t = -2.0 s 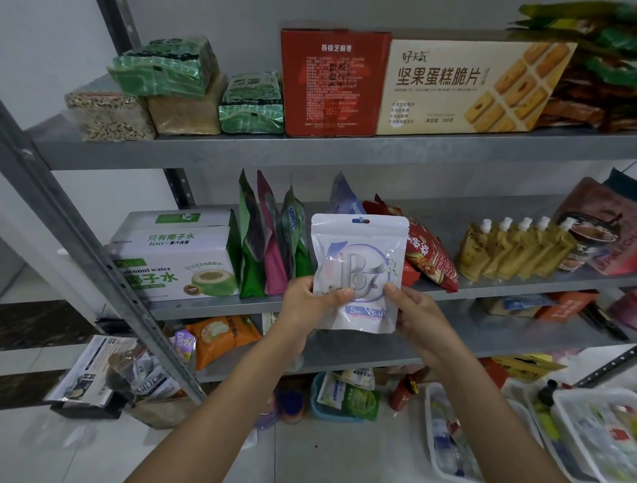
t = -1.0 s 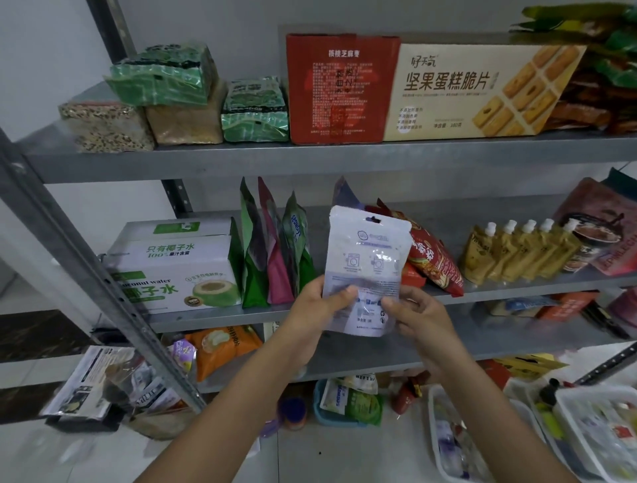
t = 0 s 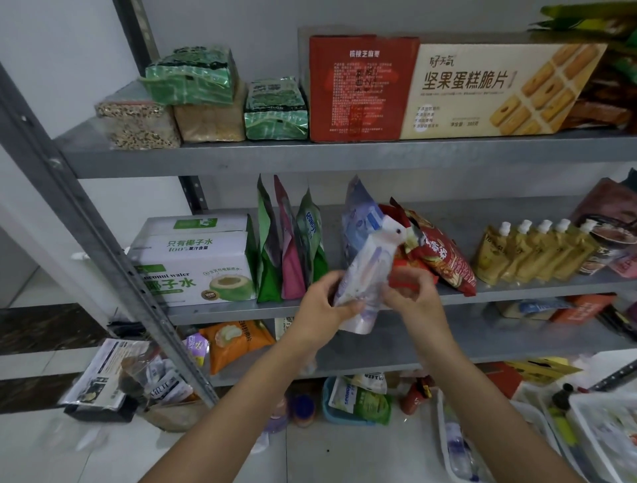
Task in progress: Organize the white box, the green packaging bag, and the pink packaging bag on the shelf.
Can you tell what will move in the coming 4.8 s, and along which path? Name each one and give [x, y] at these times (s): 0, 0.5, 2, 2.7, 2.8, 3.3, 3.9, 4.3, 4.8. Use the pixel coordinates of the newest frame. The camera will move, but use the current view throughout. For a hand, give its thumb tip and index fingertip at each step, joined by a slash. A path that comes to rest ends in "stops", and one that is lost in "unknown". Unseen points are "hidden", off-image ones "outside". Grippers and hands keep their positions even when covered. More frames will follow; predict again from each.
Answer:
small white pouch: [370, 275] [379, 275] [338, 238] stops
purple and blue BOFON pouch: [359, 219] [359, 219] [360, 222] [403, 221] [415, 225] [438, 262] [383, 265] [403, 259] [375, 257]
left hand: [366, 304]/[362, 277] [353, 294]/[351, 280] [304, 266]/[315, 231] [303, 268]/[315, 233] [304, 268]/[314, 233] [332, 275]/[316, 240] [367, 309]/[356, 283] [359, 288]/[342, 263] [360, 270]/[378, 275]
right hand: [379, 283]/[384, 268] [378, 307]/[378, 278] [354, 253]/[369, 237] [401, 237]/[405, 241] [413, 244]/[418, 242] [457, 287]/[456, 286] [424, 307]/[413, 279] [400, 313]/[417, 304] [425, 294]/[429, 264]

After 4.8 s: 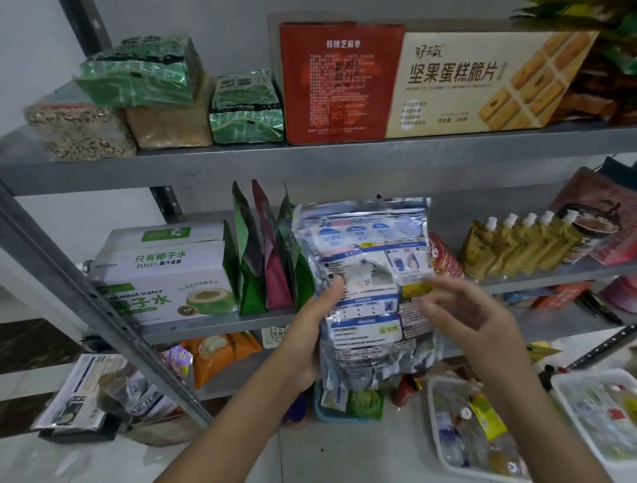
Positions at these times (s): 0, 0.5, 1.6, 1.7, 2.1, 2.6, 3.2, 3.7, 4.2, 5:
small white pouch: [323, 255] [323, 255] [323, 255] [323, 255] [323, 255] [323, 255] [319, 237] [313, 247] [315, 254] [318, 263]
purple and blue BOFON pouch: [368, 291] [395, 279] [400, 283] [415, 283] [407, 264] [420, 297] [455, 280] [388, 250] [343, 232] [349, 237]
red walnut bag: [370, 231] [370, 231] [370, 231] [370, 231] [370, 231] [370, 231] [370, 231] [370, 231] [370, 231] [416, 220]
dark red noodle bag: [445, 261] [445, 261] [445, 261] [445, 261] [445, 261] [445, 261] [445, 261] [445, 261] [445, 261] [448, 231]
left hand: [348, 284]/[367, 286] [376, 303]/[357, 285] [376, 282]/[359, 263] [378, 277]/[352, 249] [412, 312]/[395, 262] [391, 327]/[388, 297] [366, 258]/[363, 243] [338, 263]/[335, 258] [342, 258]/[337, 236] [361, 264]/[383, 231]
right hand: [420, 311]/[422, 275] [406, 330]/[403, 309] [412, 328]/[417, 296] [418, 310]/[425, 286] [477, 302]/[421, 275] [439, 352]/[421, 322] [429, 322]/[440, 307] [372, 279]/[380, 267] [346, 264]/[349, 255] [411, 274]/[401, 254]

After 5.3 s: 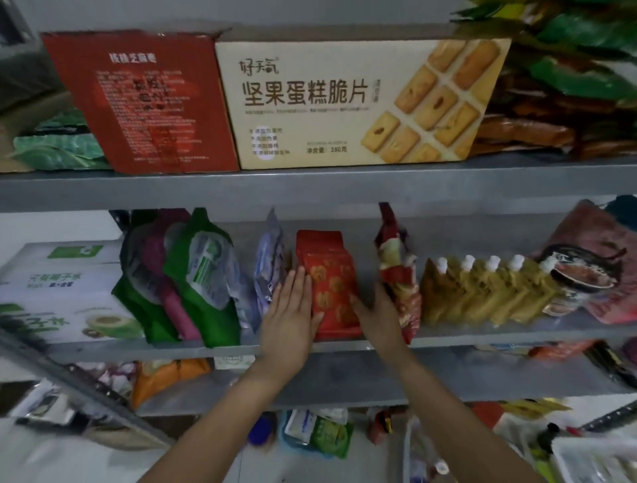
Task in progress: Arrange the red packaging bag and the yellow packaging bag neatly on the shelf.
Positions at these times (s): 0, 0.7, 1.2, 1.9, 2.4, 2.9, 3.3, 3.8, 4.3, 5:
red walnut bag: [327, 284] [371, 283] [393, 268] [419, 303] [404, 309] [419, 319] [423, 328] [422, 314] [456, 332] [430, 331]
dark red noodle bag: [399, 274] [468, 277] stops
left hand: [325, 310]/[305, 283] [336, 311]/[310, 287] [328, 321]/[309, 289] [385, 295]/[375, 279] [405, 295]/[370, 274] [366, 293]/[389, 294] [395, 315]/[383, 299] [395, 303]/[369, 273] [377, 286]/[395, 295] [353, 306]/[390, 320]
right hand: [349, 295]/[368, 271] [355, 306]/[360, 298] [382, 297]/[399, 284] [404, 342]/[422, 295] [389, 350]/[400, 312] [393, 356]/[408, 318] [395, 367]/[395, 339] [404, 339]/[407, 313] [416, 350]/[405, 334] [413, 328]/[401, 334]

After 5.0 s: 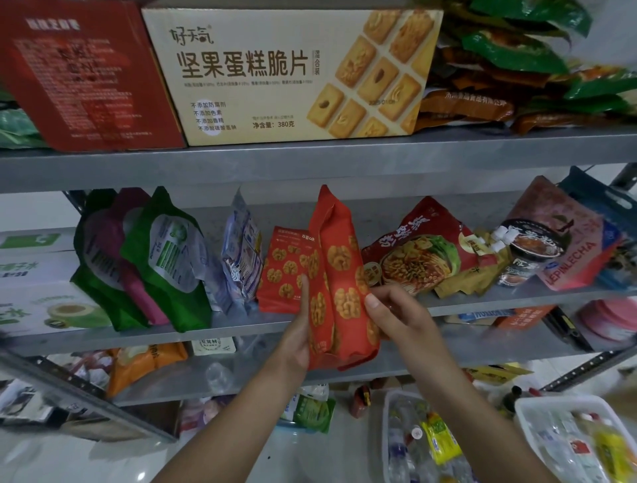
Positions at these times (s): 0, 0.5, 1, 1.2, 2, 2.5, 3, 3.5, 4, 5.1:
red walnut bag: [338, 282] [364, 279] [351, 291] [353, 292] [349, 286] [337, 274] [334, 250] [333, 261] [339, 266] [319, 257]
red walnut bag: [287, 270] [287, 270] [287, 270] [287, 270] [287, 270] [287, 270] [285, 260] [289, 267] [287, 271] [339, 293]
left hand: [316, 282]/[352, 294] [333, 255]/[354, 266] [339, 276]/[336, 297] [340, 277]/[337, 300] [346, 281]/[336, 280] [326, 259]/[341, 270] [303, 251]/[291, 243] [296, 315]/[284, 272] [269, 328]/[274, 288] [306, 269]/[303, 269]
right hand: [365, 297]/[356, 304] [364, 310]/[372, 281] [369, 292]/[369, 305] [373, 297]/[380, 318] [394, 275]/[390, 280] [358, 293]/[334, 303] [343, 286]/[357, 267] [345, 278]/[356, 273] [354, 283]/[365, 270] [340, 302]/[343, 286]

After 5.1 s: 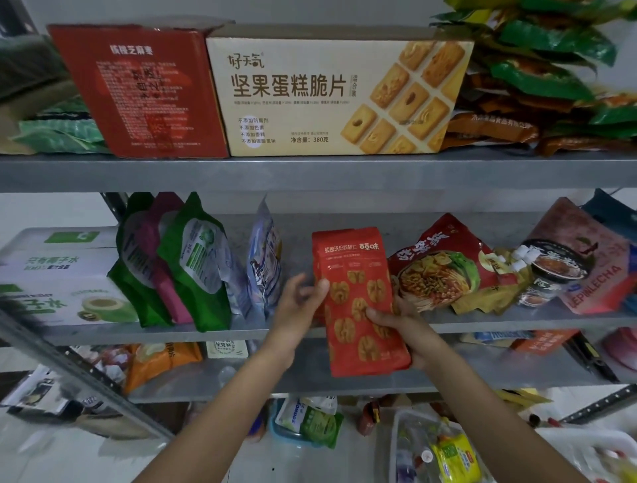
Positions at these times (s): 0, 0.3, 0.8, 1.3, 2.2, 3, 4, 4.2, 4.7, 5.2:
red walnut bag: [359, 301] [373, 310] [393, 303] [376, 288] [379, 299] [369, 291] [359, 316] [364, 304] [347, 308] [326, 308]
left hand: [329, 276]/[324, 276] [353, 295]/[354, 293] [389, 326]/[372, 291] [380, 311]/[354, 303] [351, 296]/[352, 311] [346, 282]/[349, 302] [326, 252]/[329, 260] [321, 242]/[324, 248] [290, 265]/[313, 273] [327, 298]/[326, 291]
right hand: [359, 310]/[361, 296] [373, 326]/[370, 303] [383, 324]/[390, 300] [370, 305]/[385, 297] [400, 294]/[401, 306] [395, 298]/[377, 325] [377, 377]/[384, 331] [391, 361]/[398, 317] [381, 331]/[393, 329] [352, 342]/[379, 296]

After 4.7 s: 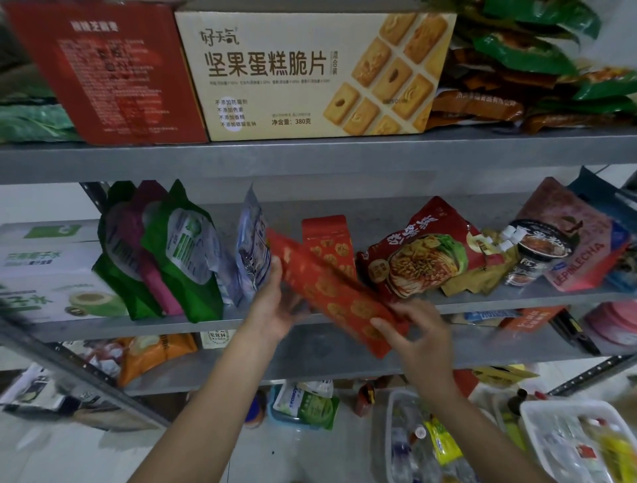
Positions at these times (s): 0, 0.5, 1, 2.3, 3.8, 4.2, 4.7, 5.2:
red walnut bag: [336, 294] [315, 294] [312, 282] [317, 252] [322, 257] [302, 267] [303, 265] [299, 262]
dark red noodle bag: [421, 254] [421, 254] [421, 254] [421, 254] [418, 253] [420, 250] [450, 258] [456, 263]
left hand: [279, 253]/[303, 261] [317, 284]/[316, 278] [334, 273]/[323, 266] [326, 259]/[316, 232] [338, 260]/[324, 230] [314, 269]/[302, 241] [333, 272]/[312, 233] [390, 311]/[395, 263]
right hand: [371, 315]/[383, 312] [343, 326]/[369, 281] [326, 332]/[353, 315] [336, 271]/[341, 280] [390, 266]/[412, 263] [393, 268]/[410, 260] [424, 286]/[439, 267] [435, 309]/[438, 274]

